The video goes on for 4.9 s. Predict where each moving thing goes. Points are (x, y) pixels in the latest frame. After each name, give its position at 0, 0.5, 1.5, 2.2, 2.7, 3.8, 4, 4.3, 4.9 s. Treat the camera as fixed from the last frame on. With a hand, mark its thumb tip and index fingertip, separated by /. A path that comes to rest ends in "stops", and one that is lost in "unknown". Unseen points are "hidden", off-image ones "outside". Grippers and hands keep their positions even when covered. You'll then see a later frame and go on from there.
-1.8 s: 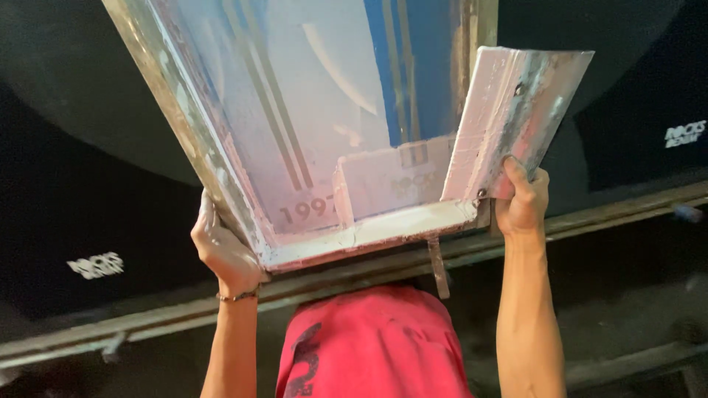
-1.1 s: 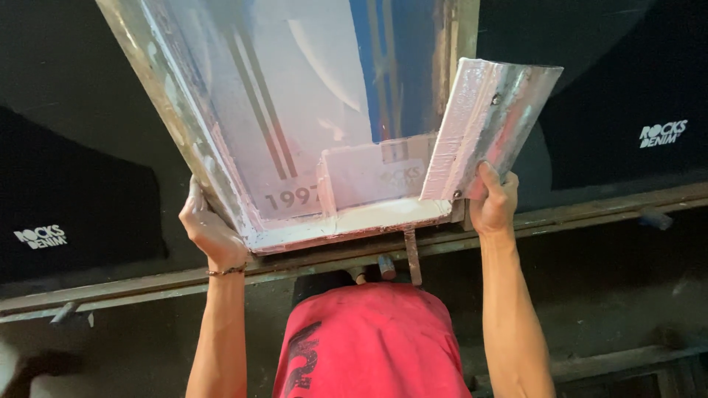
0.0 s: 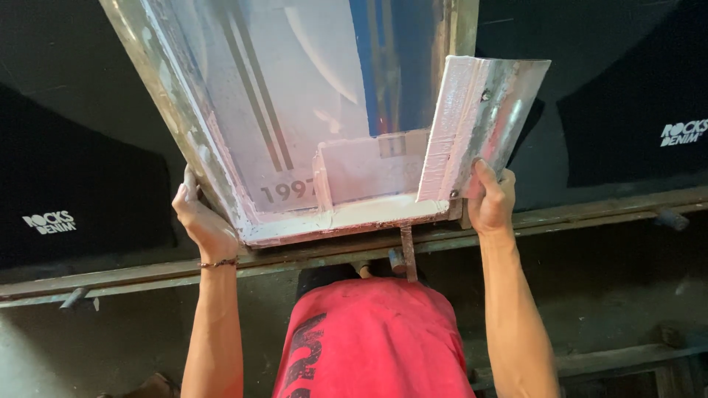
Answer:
wooden screen-printing frame: (312, 97) (318, 100) (315, 103) (310, 112) stops
ink-covered metal squeegee: (480, 128) (476, 130) (471, 126) (376, 186) (366, 201) (377, 180) (379, 170) (380, 201) (380, 190)
left hand: (180, 175)/(192, 152) (196, 178)/(196, 154) (186, 179)/(184, 151) (329, 198)/(314, 158) (324, 215)/(317, 201) (332, 187)/(326, 172) (332, 189)/(331, 177) (328, 218)/(332, 215) (333, 199)/(330, 202)
right hand: (481, 166)/(472, 155) (478, 168)/(471, 148) (474, 166)/(467, 160) (397, 194)/(421, 199) (395, 197)/(417, 189) (399, 177)/(426, 163) (406, 173)/(430, 163) (415, 195)/(423, 203) (415, 189)/(429, 192)

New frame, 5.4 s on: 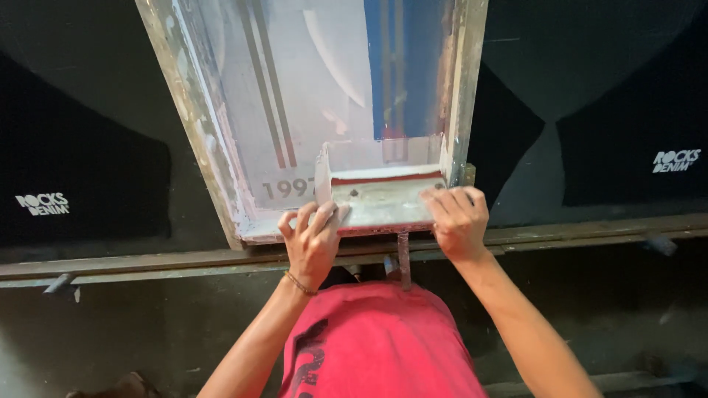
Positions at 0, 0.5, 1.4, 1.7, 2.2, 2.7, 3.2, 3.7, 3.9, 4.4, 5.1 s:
wooden screen-printing frame: (326, 99) (326, 99) (326, 99) (329, 86) (316, 77) (310, 79) (313, 117) (326, 131) (326, 132) (326, 126) (320, 111)
ink-covered metal squeegee: (388, 199) (390, 227) (410, 198) (468, 152) (480, 144) (473, 130) (484, 138) (486, 131) (481, 133) (482, 133) (486, 122)
left hand: (334, 216)/(341, 210) (340, 241)/(348, 232) (305, 207)/(283, 183) (230, 183)/(203, 166) (209, 173)/(195, 154) (195, 163)/(193, 145) (198, 166)/(201, 149) (204, 174)/(203, 147) (205, 175)/(207, 146) (203, 174)/(205, 146) (200, 178)/(204, 150)
right hand: (426, 193)/(427, 201) (425, 223)/(422, 222) (428, 207)/(446, 205) (464, 175)/(476, 185) (469, 162)/(477, 194) (471, 159)/(476, 188) (484, 182)/(482, 182) (485, 171)/(483, 170) (481, 170)/(476, 178) (482, 173)/(477, 161) (481, 166)/(476, 149)

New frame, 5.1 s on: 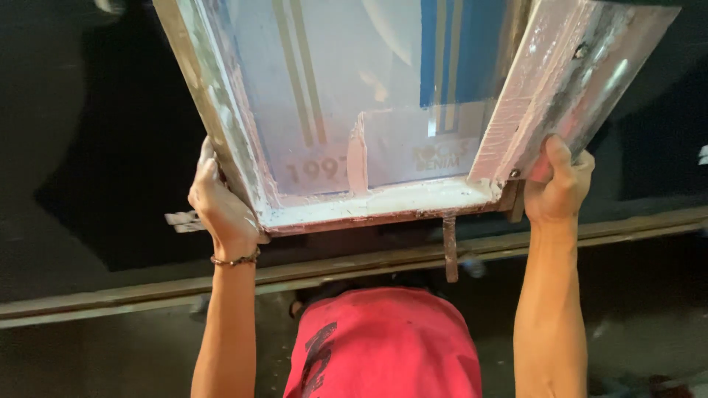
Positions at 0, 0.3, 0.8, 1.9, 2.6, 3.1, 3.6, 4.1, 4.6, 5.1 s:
wooden screen-printing frame: (360, 77) (364, 55) (369, 37) (371, 34) (369, 42) stops
ink-covered metal squeegee: (566, 88) (569, 78) (563, 92) (556, 93) (573, 90) (435, 171) (428, 177) (430, 164) (429, 157) (428, 193)
left hand: (210, 164)/(214, 131) (210, 159)/(221, 126) (216, 143)/(212, 113) (212, 147)/(209, 122) (218, 156)/(183, 134) (396, 180)/(393, 156) (391, 185)/(382, 169) (391, 173)/(382, 152) (373, 171)/(380, 168) (378, 204)/(383, 200)
right hand: (558, 145)/(548, 124) (563, 132)/(557, 119) (558, 138)/(546, 121) (556, 139)/(544, 120) (554, 123)/(564, 157) (458, 178)/(485, 163) (457, 182)/(480, 166) (455, 169)/(493, 166) (464, 170)/(474, 158) (474, 191)/(479, 192)

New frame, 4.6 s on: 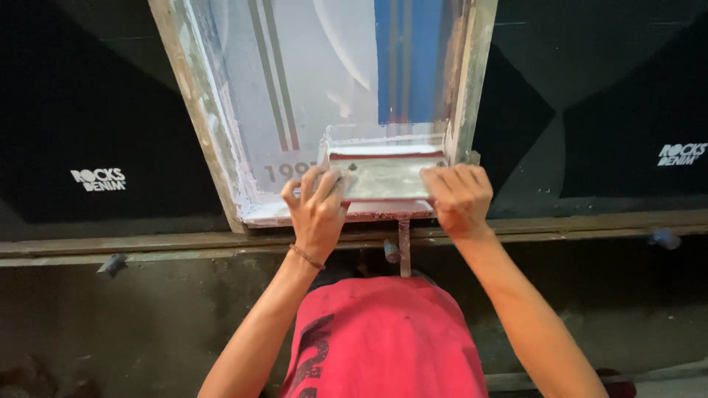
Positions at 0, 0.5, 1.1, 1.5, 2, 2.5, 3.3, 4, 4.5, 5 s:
ink-covered metal squeegee: (387, 175) (385, 204) (386, 204) (386, 224) (386, 235) (444, 149) (487, 125) (476, 120) (475, 108) (477, 118)
left hand: (340, 184)/(345, 183) (344, 212)/(347, 209) (342, 208)/(348, 211) (346, 224)/(349, 229) (339, 239)/(350, 237) (255, 178)/(228, 159) (213, 163)/(210, 147) (199, 162)/(205, 144) stops
right hand: (415, 187)/(427, 176) (420, 205)/(428, 206) (420, 204)/(424, 207) (421, 221)/(421, 222) (418, 232)/(419, 228) (461, 176)/(478, 175) (488, 159)/(479, 142) (477, 154)/(469, 140) (479, 145)/(472, 131) (472, 139)/(475, 170)

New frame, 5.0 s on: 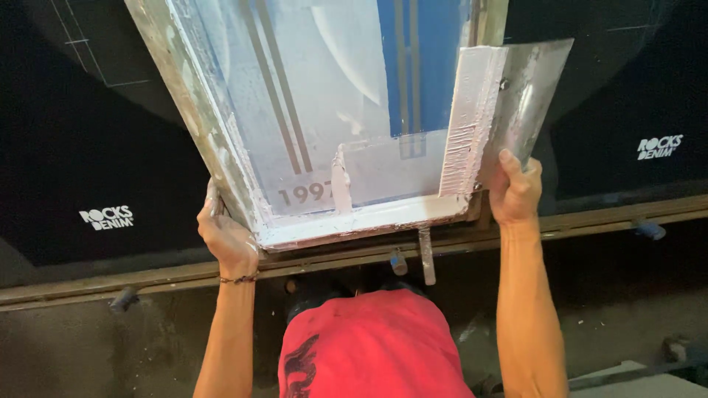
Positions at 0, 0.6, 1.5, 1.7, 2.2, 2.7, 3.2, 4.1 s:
wooden screen-printing frame: (337, 97) (336, 99) (344, 99) (347, 99) (352, 102) (349, 103) (344, 104) (333, 105)
ink-covered metal squeegee: (501, 117) (495, 128) (489, 132) (488, 132) (507, 125) (500, 127) (486, 125) (383, 174)
left hand: (211, 193)/(213, 167) (208, 196)/(214, 168) (218, 190)/(217, 167) (218, 187)/(217, 165) (216, 189)/(215, 167) (214, 193)/(213, 170) (214, 190)/(214, 167) (335, 185)/(315, 149)
right hand: (497, 140)/(502, 173) (496, 163)/(498, 132) (491, 150)/(501, 184) (491, 151)/(499, 185) (506, 154)/(510, 182) (498, 154)/(503, 182) (496, 162)/(488, 144) (405, 177)/(434, 183)

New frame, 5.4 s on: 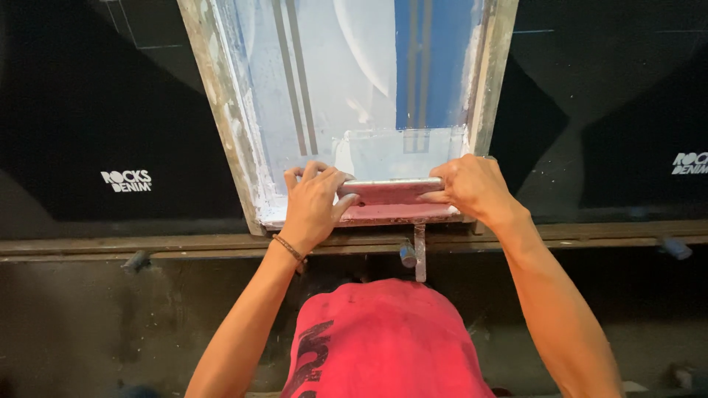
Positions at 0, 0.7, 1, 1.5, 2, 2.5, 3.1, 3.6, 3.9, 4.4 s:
wooden screen-printing frame: (354, 86) (354, 86) (354, 86) (354, 86) (354, 86) (354, 86) (354, 86) (354, 86) (349, 81) (342, 72)
ink-covered metal squeegee: (393, 191) (405, 181) (401, 216) (411, 159) (404, 206) (403, 228) (399, 240) (475, 156) (497, 151) (492, 139)
left hand: (354, 199)/(352, 184) (360, 204)/(364, 185) (355, 230)/(364, 218) (363, 174)/(367, 165) (360, 220)/(365, 213) (360, 238)/(366, 230) (353, 250)/(356, 240) (256, 180)/(225, 160) (244, 168)/(225, 150) (230, 154)/(223, 138)
right hand: (424, 196)/(439, 191) (448, 182)/(448, 184) (443, 217)/(437, 213) (452, 154)/(450, 160) (446, 212)/(442, 205) (441, 225)/(434, 223) (432, 236)/(436, 238) (482, 178)/(494, 171) (485, 173)/(485, 177) (493, 160)/(489, 174)

